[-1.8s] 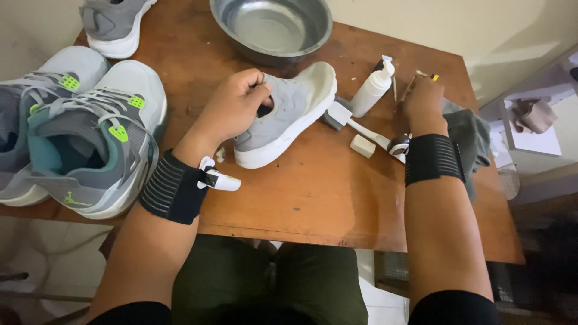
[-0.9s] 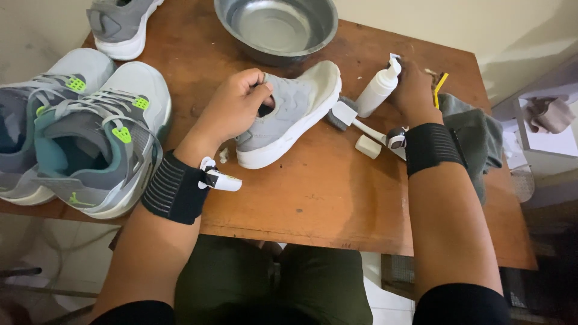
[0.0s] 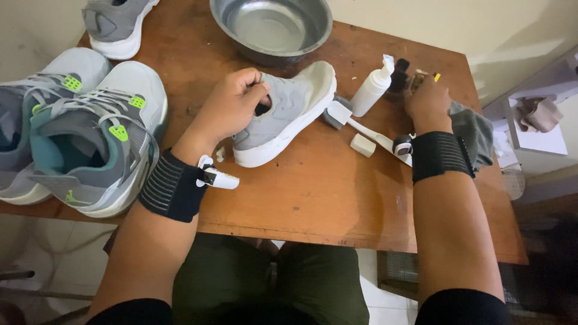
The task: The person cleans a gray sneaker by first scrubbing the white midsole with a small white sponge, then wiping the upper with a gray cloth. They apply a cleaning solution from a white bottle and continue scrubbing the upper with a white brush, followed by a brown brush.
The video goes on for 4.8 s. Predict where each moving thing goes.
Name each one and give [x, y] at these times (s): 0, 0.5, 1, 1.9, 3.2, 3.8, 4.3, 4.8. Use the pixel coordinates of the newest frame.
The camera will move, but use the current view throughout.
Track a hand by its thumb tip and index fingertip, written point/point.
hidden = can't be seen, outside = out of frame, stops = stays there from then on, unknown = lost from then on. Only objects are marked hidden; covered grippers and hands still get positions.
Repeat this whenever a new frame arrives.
white pump bottle: [371, 89] [371, 89] [371, 89] [371, 89] [318, 116] [280, 144] [287, 140] [301, 123]
wooden brush with brown bristles: [417, 82] [436, 59] [412, 49] [343, 115] hidden hidden hidden hidden
right hand: [406, 92]/[422, 83] [445, 75]/[446, 55] [429, 34]/[441, 18] [341, 111]/[339, 90] [308, 122]/[324, 84] [273, 153]/[259, 126] [280, 143]/[271, 118] [293, 129]/[287, 100]

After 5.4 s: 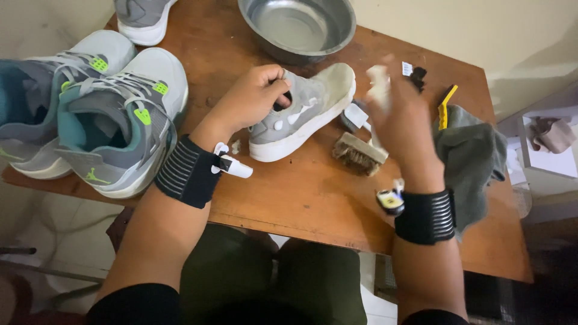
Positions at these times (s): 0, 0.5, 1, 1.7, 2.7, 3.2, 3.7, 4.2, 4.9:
white pump bottle: [379, 93] [413, 104] stops
wooden brush with brown bristles: [359, 154] [359, 154] [359, 154] [358, 158] [309, 109] [300, 127] [288, 151] [300, 135] [290, 140]
left hand: [287, 80]/[279, 98] [290, 86]/[291, 98] [296, 94]/[288, 108] [296, 111]/[296, 115] [288, 97]/[271, 122] [292, 97]/[262, 122] [294, 97]/[259, 120] [291, 95]/[263, 119] [291, 97]/[258, 120]
right hand: [372, 97]/[382, 61] [415, 96]/[444, 74] [436, 79]/[442, 83] [352, 159]/[352, 137] [313, 115]/[305, 102] [305, 126]/[292, 118] [289, 151]/[273, 148] [307, 137]/[295, 126] [288, 144]/[279, 135]

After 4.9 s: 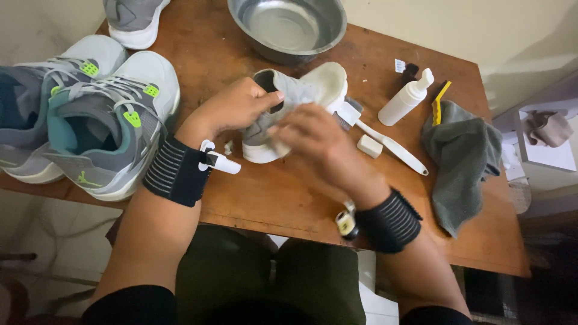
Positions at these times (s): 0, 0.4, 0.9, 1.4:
wooden brush with brown bristles: [278, 139] [309, 96] [298, 102] [275, 124]
left hand: [281, 96]/[248, 120] [278, 96]/[258, 125] [280, 93]/[260, 127] [282, 82]/[252, 113]
right hand: [278, 143]/[268, 135] [311, 106]/[318, 83] [305, 106]/[306, 87] [290, 119]/[278, 111]

